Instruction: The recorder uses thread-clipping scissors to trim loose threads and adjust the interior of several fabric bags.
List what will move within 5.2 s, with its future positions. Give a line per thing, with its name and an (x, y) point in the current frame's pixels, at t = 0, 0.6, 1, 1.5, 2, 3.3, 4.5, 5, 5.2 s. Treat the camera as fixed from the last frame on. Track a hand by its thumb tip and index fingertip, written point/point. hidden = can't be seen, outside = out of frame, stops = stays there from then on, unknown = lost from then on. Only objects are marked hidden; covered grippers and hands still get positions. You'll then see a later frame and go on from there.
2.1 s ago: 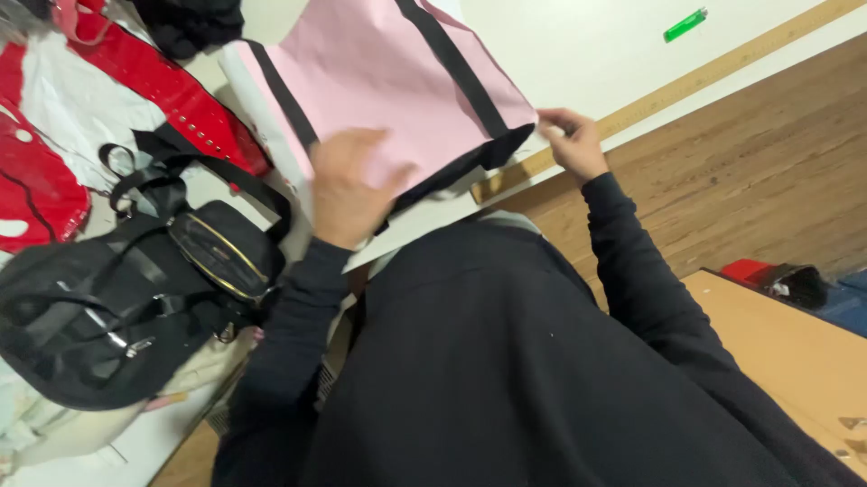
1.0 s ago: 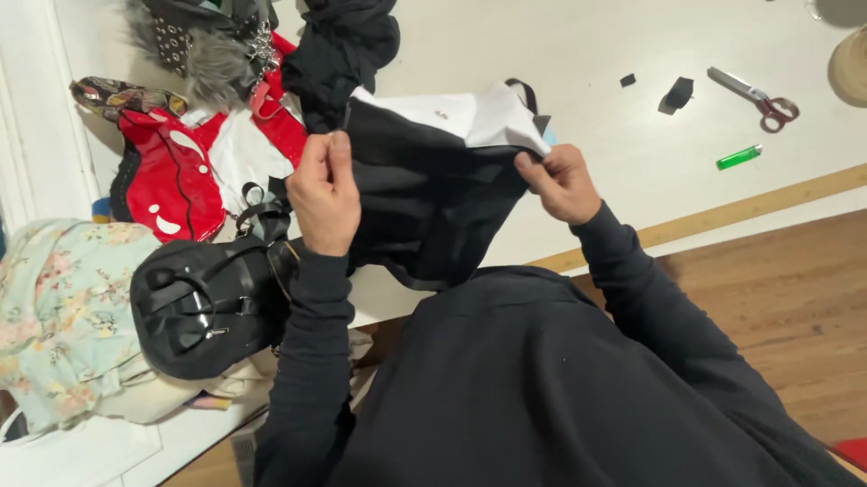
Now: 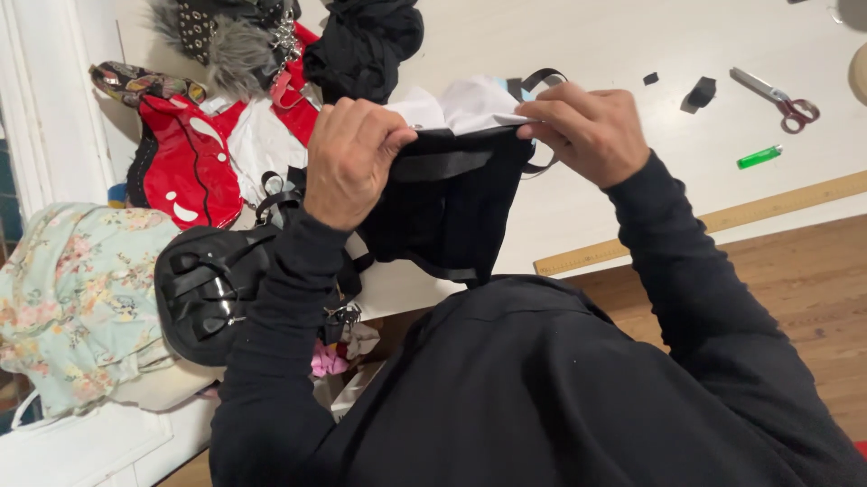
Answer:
pink, blue, white and black fabric tote bag: (447, 176) (440, 183) (443, 174) (451, 169) (461, 165) (427, 152) (428, 157) (434, 152) (469, 149)
small black thread snips: hidden hidden (547, 139) hidden hidden (563, 202) (534, 209) (577, 189) (537, 190)
left hand: (418, 131)/(398, 129) (405, 155)/(379, 151) (433, 182)/(433, 160) (407, 175)/(405, 159) (456, 185)/(451, 160) (464, 214)/(481, 187) (465, 217)/(479, 189) (482, 213)/(471, 200) (471, 205)/(460, 206)
right hand: (516, 136)/(525, 112) (497, 152)/(502, 134) (489, 184)/(479, 136) (480, 151)/(467, 143) (484, 150)/(478, 144) (561, 209)/(551, 187) (538, 230)/(543, 203) (584, 192)/(571, 176) (519, 201)/(529, 176)

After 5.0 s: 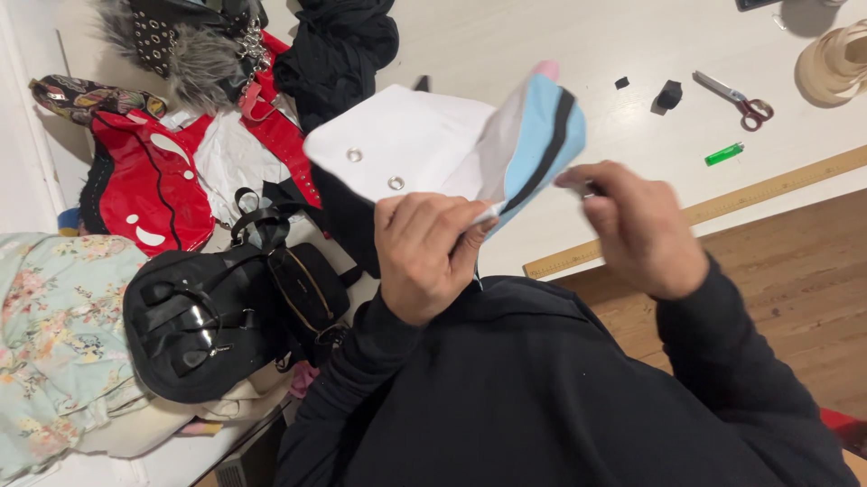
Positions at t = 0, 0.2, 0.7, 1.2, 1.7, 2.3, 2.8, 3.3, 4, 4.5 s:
pink, blue, white and black fabric tote bag: (440, 156) (478, 152) (470, 151) (476, 145) (474, 145) (522, 130) (501, 135) stops
small black thread snips: (583, 188) (543, 191) (518, 201) (519, 201) (533, 189) (494, 202) stops
left hand: (493, 218)/(482, 205) (483, 210)/(470, 212) (485, 219)/(472, 212) (485, 214)/(473, 210) (478, 214)/(465, 206) (457, 205)/(463, 208) (470, 204)/(468, 196) (473, 205)/(469, 191) stops
right hand: (592, 191)/(576, 175) (525, 203)/(534, 176) (511, 218)/(522, 194) (502, 216)/(513, 195) (526, 203)/(522, 192) (485, 215)/(494, 200) (490, 216)/(503, 204) stops

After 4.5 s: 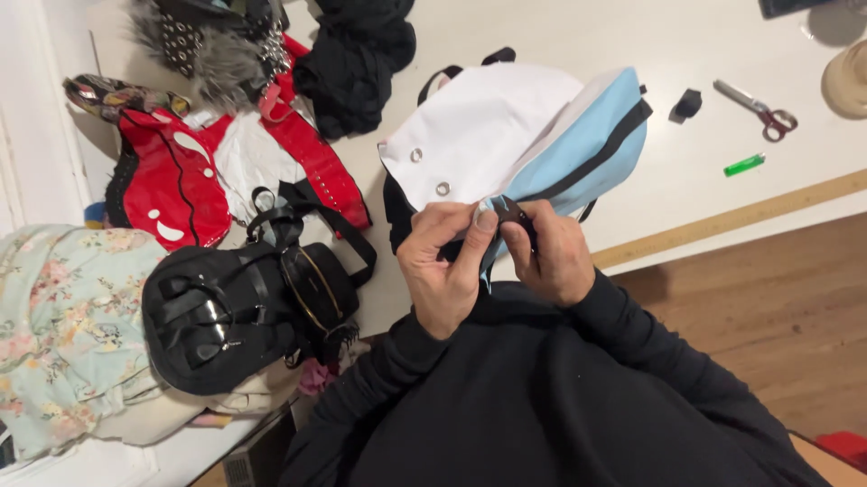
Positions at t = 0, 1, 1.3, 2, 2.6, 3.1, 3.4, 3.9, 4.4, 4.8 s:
pink, blue, white and black fabric tote bag: (515, 146) (516, 149) (517, 149) (520, 150) (498, 156) (471, 184) (465, 208) (435, 196) (445, 212) (441, 209)
small black thread snips: (511, 214) (513, 213) (515, 212) (516, 208) (687, 132) (667, 147) (630, 134) (486, 253) (524, 163) (519, 155)
left hand: (492, 217)/(486, 206) (492, 217)/(488, 203) (491, 215)/(487, 204) (489, 213)/(486, 207) (370, 148)/(382, 148) (326, 124)/(345, 123) (361, 137)/(371, 142) (479, 150)/(479, 152) (410, 163)/(446, 163) (407, 160)/(443, 166)
right hand: (504, 223)/(513, 213) (503, 225)/(513, 215) (503, 222)/(514, 214) (503, 217)/(511, 212) (654, 109)/(679, 104) (611, 141)/(647, 137) (604, 122)/(615, 117) (465, 254)/(479, 244) (485, 188)/(521, 180) (490, 178)/(520, 178)

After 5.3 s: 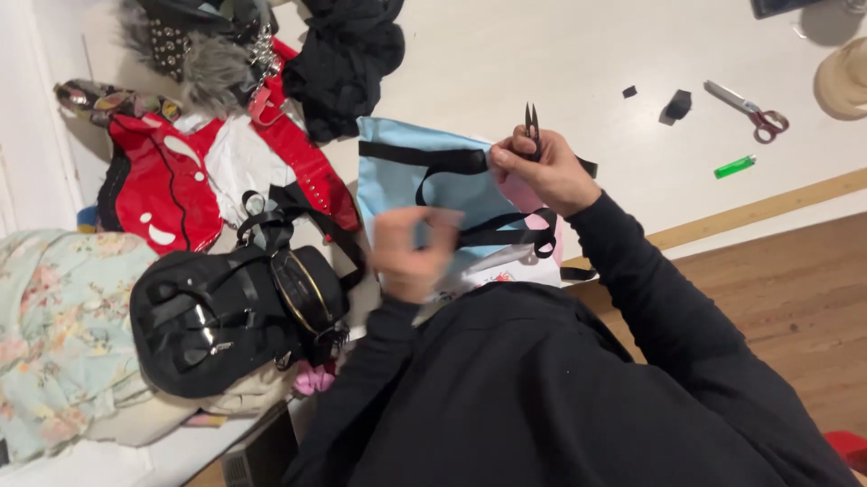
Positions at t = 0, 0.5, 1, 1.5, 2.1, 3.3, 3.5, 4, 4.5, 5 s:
pink, blue, white and black fabric tote bag: (454, 203) (510, 219) (503, 261) (452, 256) (442, 241) (431, 222) (431, 220) (421, 212) (418, 220) (420, 220)
small black thread snips: (532, 133) (555, 88) (563, 111) (510, 159) (492, 153) (477, 212) (475, 221) (439, 208) (470, 205) (460, 204)
left hand: (451, 214)/(427, 211) (476, 134)/(480, 124) (462, 171)/(466, 164) (427, 198)/(436, 195) (435, 193)/(433, 174) (403, 209)/(400, 198) (409, 212)/(405, 201) (407, 221)/(405, 211) (223, 153)/(194, 151) (410, 194)/(416, 196)
right hand: (499, 155)/(533, 156) (520, 110)/(546, 112) (530, 149)/(569, 148) (475, 197)/(511, 186) (458, 184)/(492, 174) (473, 194)/(471, 223) (462, 200)/(474, 247) (448, 201)/(463, 233) (474, 188)/(482, 226) (460, 215)/(459, 225)

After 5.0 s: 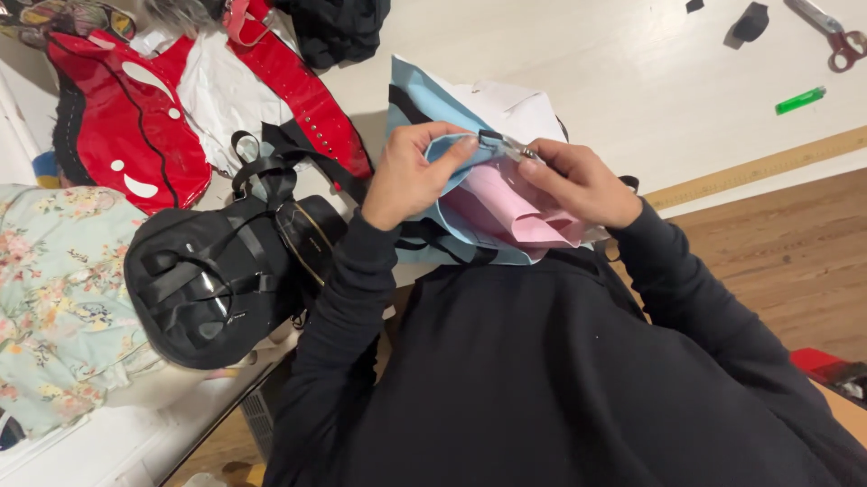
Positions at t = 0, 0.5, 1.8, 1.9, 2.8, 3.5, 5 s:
small black thread snips: (523, 152) (515, 153) (535, 173) (536, 153) (520, 153) (532, 155) (519, 161)
right hand: (526, 166)/(518, 176) (502, 169)/(526, 166) (509, 179)/(519, 159) (528, 170)/(543, 164) (517, 167)/(531, 168) (524, 169)/(544, 168) (513, 177)/(535, 169)

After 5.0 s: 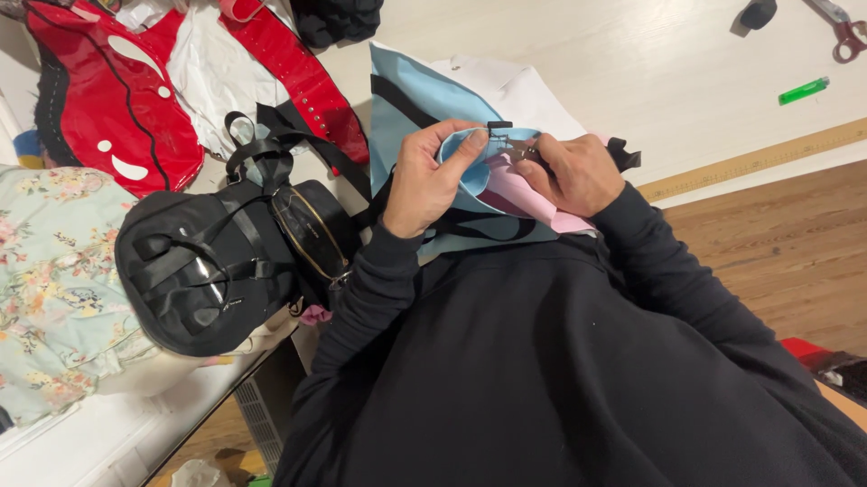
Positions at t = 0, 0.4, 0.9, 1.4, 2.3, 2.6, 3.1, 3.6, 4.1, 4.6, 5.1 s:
small black thread snips: (526, 150) (522, 146) (529, 144) (530, 148) (550, 132) (530, 150) (529, 152) (528, 168) (533, 152) stops
right hand: (519, 166)/(541, 159) (516, 161)/(541, 163) (520, 159)/(548, 162) (524, 162)/(543, 163) (547, 142)/(554, 160) (528, 164)/(549, 168) (521, 169)/(542, 168) (515, 183)/(539, 177) (526, 168)/(549, 171) (520, 167)/(539, 167) (520, 168)/(534, 169)

